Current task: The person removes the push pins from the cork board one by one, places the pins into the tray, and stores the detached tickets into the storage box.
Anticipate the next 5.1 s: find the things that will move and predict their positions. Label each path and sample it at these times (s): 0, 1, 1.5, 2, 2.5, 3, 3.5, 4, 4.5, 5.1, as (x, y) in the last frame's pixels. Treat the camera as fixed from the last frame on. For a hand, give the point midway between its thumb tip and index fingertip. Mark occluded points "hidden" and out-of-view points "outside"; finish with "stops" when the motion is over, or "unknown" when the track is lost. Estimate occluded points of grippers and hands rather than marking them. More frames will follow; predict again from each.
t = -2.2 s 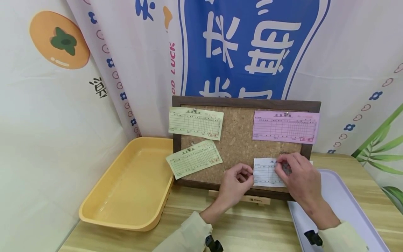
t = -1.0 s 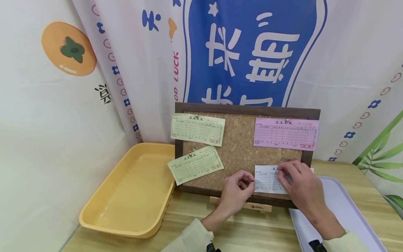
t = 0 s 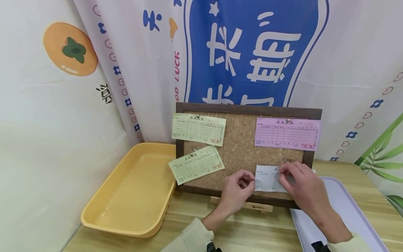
white paper ticket: (278, 178) (256, 176) (228, 176) (203, 177) (179, 175) (163, 178) (148, 183) (146, 188) (131, 199) (131, 199)
small push pin: (280, 172) (303, 189) (315, 198) (321, 207) (318, 216) (317, 219) (317, 222) (317, 221) (315, 222) hidden
left hand: (249, 181) (224, 181) (197, 184) (173, 185) (147, 185) (133, 186) (118, 189) (116, 191) (124, 189) (146, 184)
right hand: (276, 174) (298, 190) (311, 199) (314, 209) (311, 217) (311, 220) (311, 222) (311, 223) (309, 223) (292, 212)

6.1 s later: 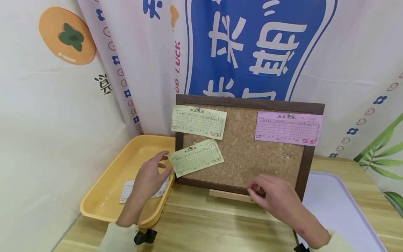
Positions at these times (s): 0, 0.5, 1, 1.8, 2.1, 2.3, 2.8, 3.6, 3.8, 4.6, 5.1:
light green paper ticket: (196, 157) (197, 157) (199, 158) (195, 160) (192, 162) (191, 162) (187, 162) (183, 164) stops
right hand: (244, 190) (224, 183) (208, 173) (190, 155) (188, 150) (187, 149) stops

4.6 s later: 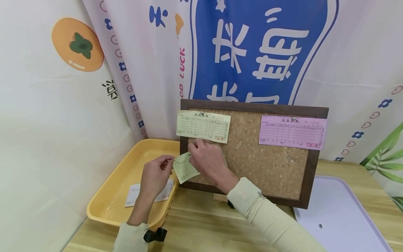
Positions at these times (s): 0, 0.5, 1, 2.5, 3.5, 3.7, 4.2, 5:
light green paper ticket: (187, 166) (187, 166) (188, 165) (188, 166) (189, 167) (191, 167) (196, 170) (173, 179)
small push pin: (191, 150) (192, 151) (192, 151) (191, 152) (192, 153) (196, 155) (222, 163) (295, 184)
left hand: (168, 160) (169, 160) (169, 160) (168, 160) (169, 160) (170, 160) (166, 165) (142, 172)
right hand: (188, 152) (189, 151) (189, 150) (189, 151) (188, 154) (192, 157) (219, 166) (290, 185)

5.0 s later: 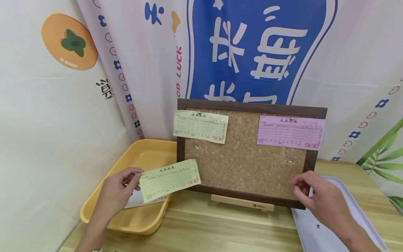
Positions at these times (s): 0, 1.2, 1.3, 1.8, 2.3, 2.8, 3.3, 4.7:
light green paper ticket: (170, 181) (152, 186) (152, 188) (153, 196) stops
small push pin: (294, 185) (322, 208) (321, 209) (318, 210) (306, 224) (306, 224) (306, 224) hidden
left hand: (138, 173) (119, 183) (118, 184) (123, 186) (129, 181) (147, 169) (160, 153) (170, 118)
right hand: (289, 186) (315, 208) (314, 208) (311, 209) (308, 207) (290, 199) (267, 184) (214, 137)

